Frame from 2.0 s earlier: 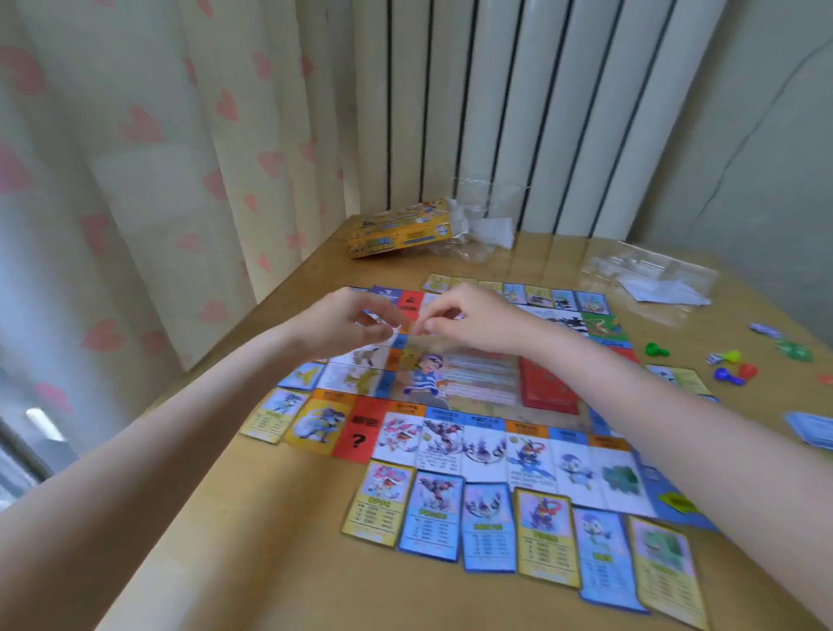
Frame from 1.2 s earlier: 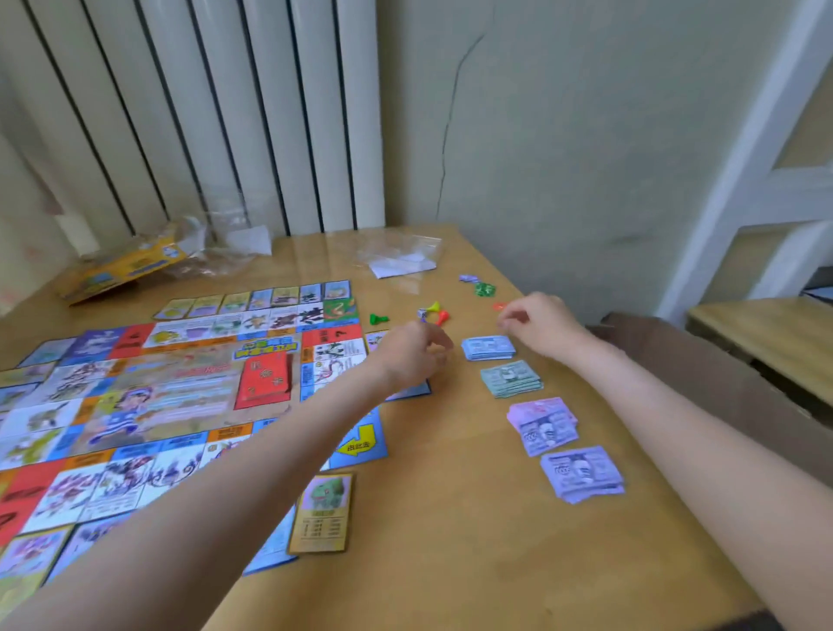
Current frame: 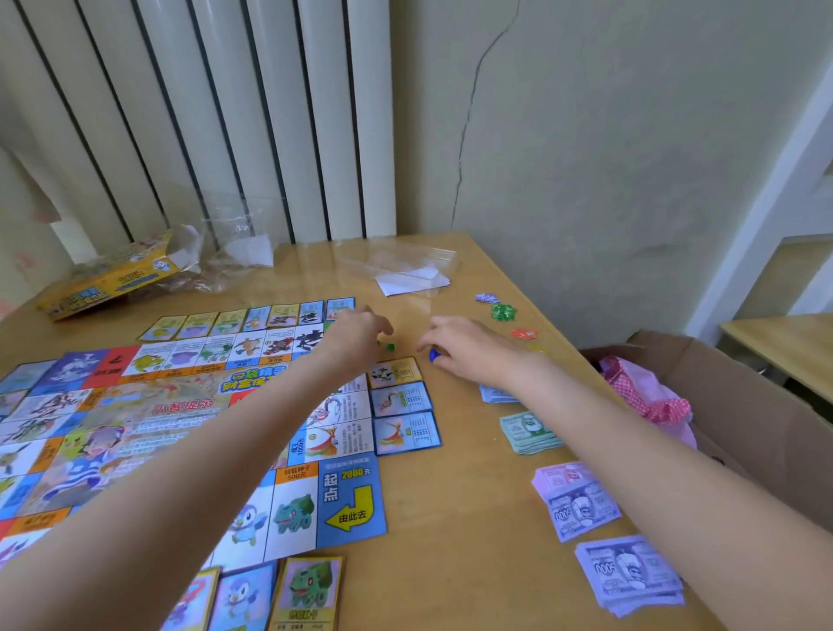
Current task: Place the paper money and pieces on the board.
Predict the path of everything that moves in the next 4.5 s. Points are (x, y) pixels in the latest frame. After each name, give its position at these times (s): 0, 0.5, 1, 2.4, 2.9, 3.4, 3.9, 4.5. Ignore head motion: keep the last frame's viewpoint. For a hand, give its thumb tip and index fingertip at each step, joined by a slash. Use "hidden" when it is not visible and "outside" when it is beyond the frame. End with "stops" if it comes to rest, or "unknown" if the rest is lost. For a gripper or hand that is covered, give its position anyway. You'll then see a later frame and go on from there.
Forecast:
green pawn: (387, 346) (369, 350) (337, 467) stops
blue pawn: (433, 354) (408, 363) (361, 459) (363, 466) stops
yellow pawn: (445, 334) (445, 334) (445, 334) hidden (401, 448) (357, 437) (330, 503) (336, 503)
red pawn: (455, 344) (455, 344) (455, 344) (460, 355) (423, 476) (397, 509) (398, 506) (373, 496)
left hand: (383, 339)/(389, 323) (369, 370)/(370, 367) (331, 483)/(338, 467) (411, 326)/(422, 317) (338, 496)/(359, 487) (345, 456)/(339, 455) (331, 513)/(323, 519) (335, 515)/(328, 507)
right hand: (436, 349)/(416, 343) (401, 378)/(402, 363) (357, 478)/(348, 468) (463, 334)/(446, 345) (413, 458)/(393, 449) (350, 463)/(344, 435) (382, 484)/(405, 483) (363, 524)/(356, 512)

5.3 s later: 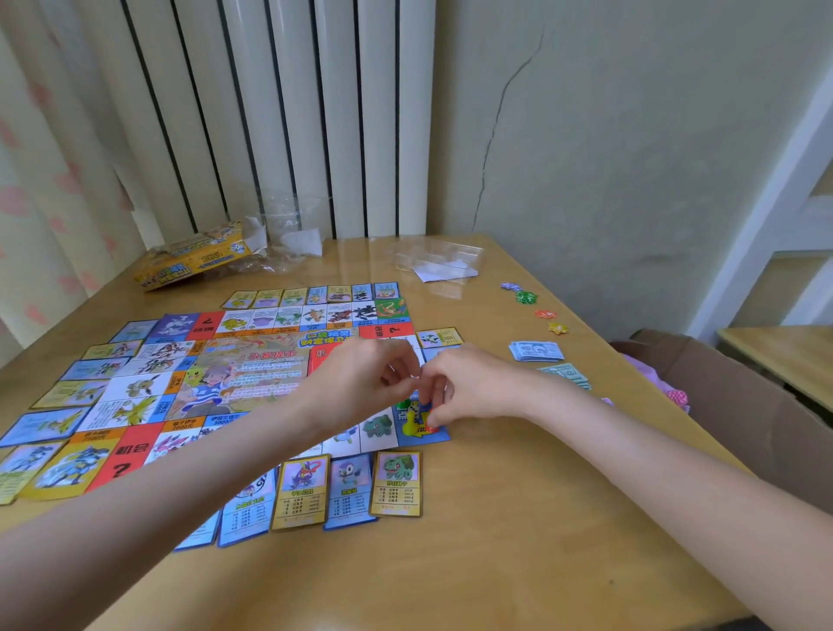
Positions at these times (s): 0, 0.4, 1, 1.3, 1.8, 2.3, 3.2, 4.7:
stack of blue play money: (536, 351) (536, 351) (538, 350) (538, 346) (538, 342) (539, 340) (498, 256) (303, 239)
left hand: (416, 373)/(418, 375) (487, 326)/(492, 326) (528, 359)/(516, 341) (528, 360)/(519, 349) (530, 353)/(524, 337) (535, 358)/(525, 346) (497, 254)/(503, 257) (321, 254)/(317, 253)
right hand: (425, 415)/(424, 401) (548, 330)/(533, 324) (541, 358)/(525, 342) (541, 357)/(528, 344) (540, 350)/(534, 345) (535, 346)/(533, 337) (494, 258)/(484, 260) (345, 258)/(340, 245)

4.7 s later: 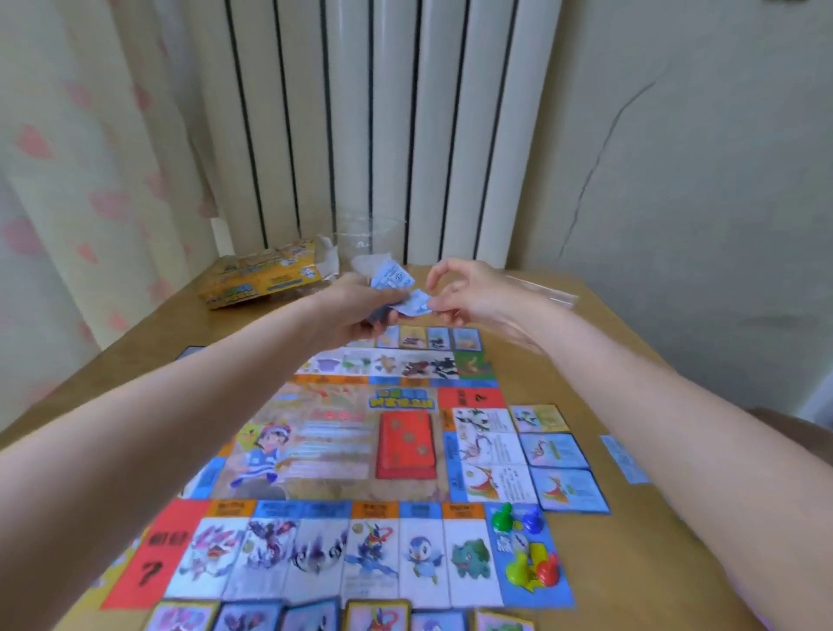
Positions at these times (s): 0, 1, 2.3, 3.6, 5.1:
stack of blue play money: (391, 284) (274, 282) (100, 427) (548, 413) (748, 463)
blue play banknote: hidden hidden (158, 450) outside hidden
left hand: (407, 300)/(403, 300) (294, 287)/(294, 285) (164, 448)/(163, 458) (543, 438)/(553, 444) (737, 534)/(697, 481)
right hand: (433, 306)/(432, 293) (293, 275)/(298, 282) (160, 436)/(169, 418) (550, 400)/(525, 376) (733, 433)/(716, 443)

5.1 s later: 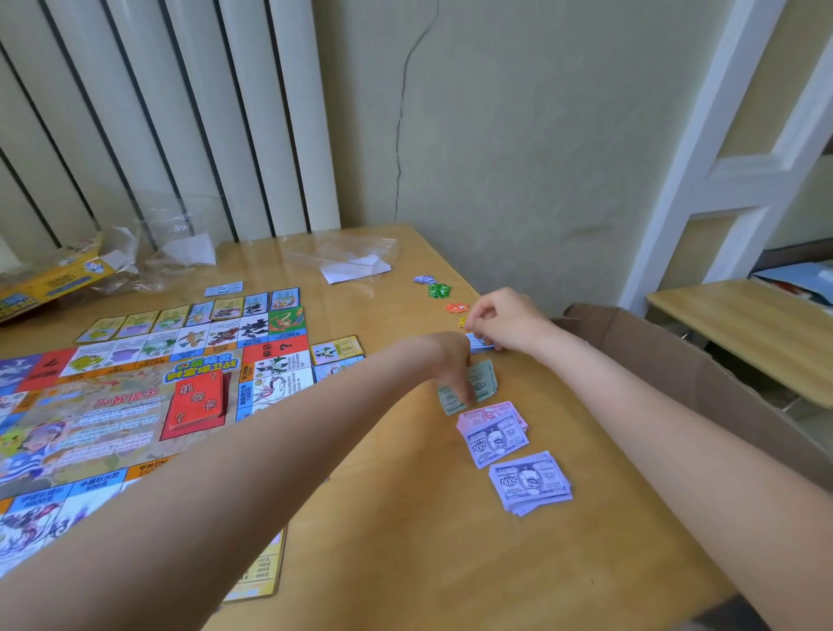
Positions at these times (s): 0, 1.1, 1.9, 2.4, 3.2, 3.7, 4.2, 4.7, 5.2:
stack of green play money: (469, 386) (371, 312) (392, 339) (392, 337) (311, 300) (311, 307) (226, 289) (144, 278) (137, 281)
green play banknote: hidden (462, 384) (465, 386) (469, 386) (389, 326) (391, 329) (371, 326) hidden hidden
left hand: (479, 396)/(463, 367) (375, 311)/(383, 311) (400, 336)/(405, 339) (400, 334)/(404, 336) (312, 297)/(317, 296) (316, 304)/(318, 302) (236, 288)/(242, 283) (157, 277)/(161, 276) (130, 277)/(142, 274)
right hand: (479, 321)/(468, 333) (413, 332)/(415, 329) (462, 397)/(448, 378) (461, 396)/(448, 381) (379, 330)/(378, 309) (379, 330)/(379, 311) (240, 285)/(234, 268) (281, 263)/(273, 270) (189, 235)/(194, 255)

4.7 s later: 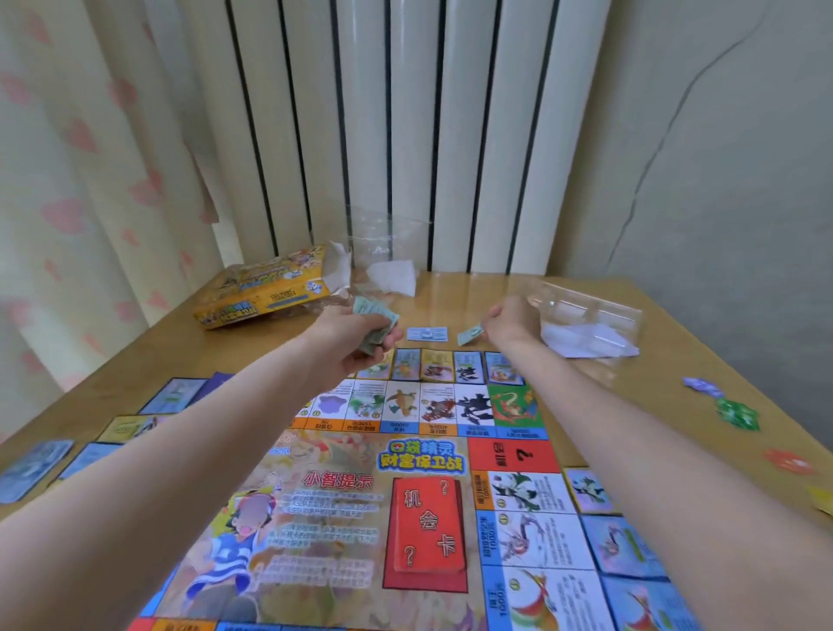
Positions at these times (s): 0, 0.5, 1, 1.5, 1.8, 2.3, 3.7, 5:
stack of green play money: (374, 323) (369, 328) (145, 340) outside (7, 418) outside outside outside
green play banknote: hidden hidden (208, 335) (128, 401) (131, 408) hidden (67, 448) (67, 448)
left hand: (385, 323)/(390, 324) (365, 323)/(374, 320) (172, 334)/(178, 330) outside/(13, 410) (17, 403)/(37, 406) (48, 516)/(43, 517) outside outside
right hand: (498, 319)/(484, 324) (430, 280)/(426, 303) (179, 335)/(191, 321) (103, 390)/(105, 381) (112, 375)/(102, 384) (20, 499)/(37, 492) outside outside

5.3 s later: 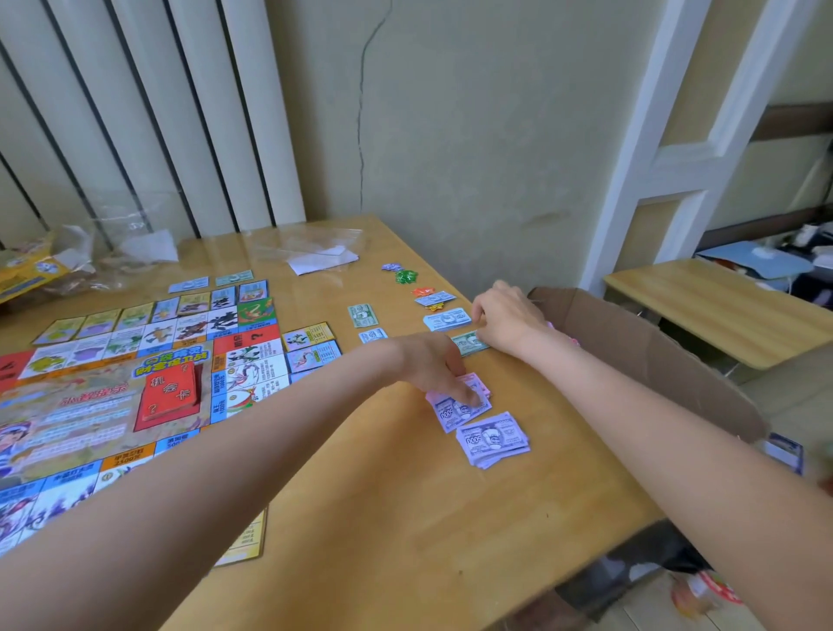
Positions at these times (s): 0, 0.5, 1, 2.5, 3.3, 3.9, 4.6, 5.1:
stack of pink play money: (469, 388) (467, 386) (445, 348) (359, 354) (263, 326) (141, 305) outside outside
purple play banknote: (458, 410) (457, 407) (447, 379) (486, 440) (486, 440) hidden hidden hidden
pink play banknote: hidden hidden hidden hidden hidden (173, 327) (145, 295) (102, 288)
left hand: (479, 397)/(456, 384) (469, 409)/(446, 390) (456, 373)/(455, 358) (390, 344)/(390, 360) (272, 310)/(297, 331) (187, 313)/(180, 319) outside/(9, 306) outside
right hand: (485, 321)/(473, 316) (472, 313)/(461, 321) (441, 321)/(440, 336) (390, 346)/(400, 350) (390, 374)/(391, 357) (195, 323)/(193, 302) (165, 283)/(167, 287) (23, 263)/(34, 280)

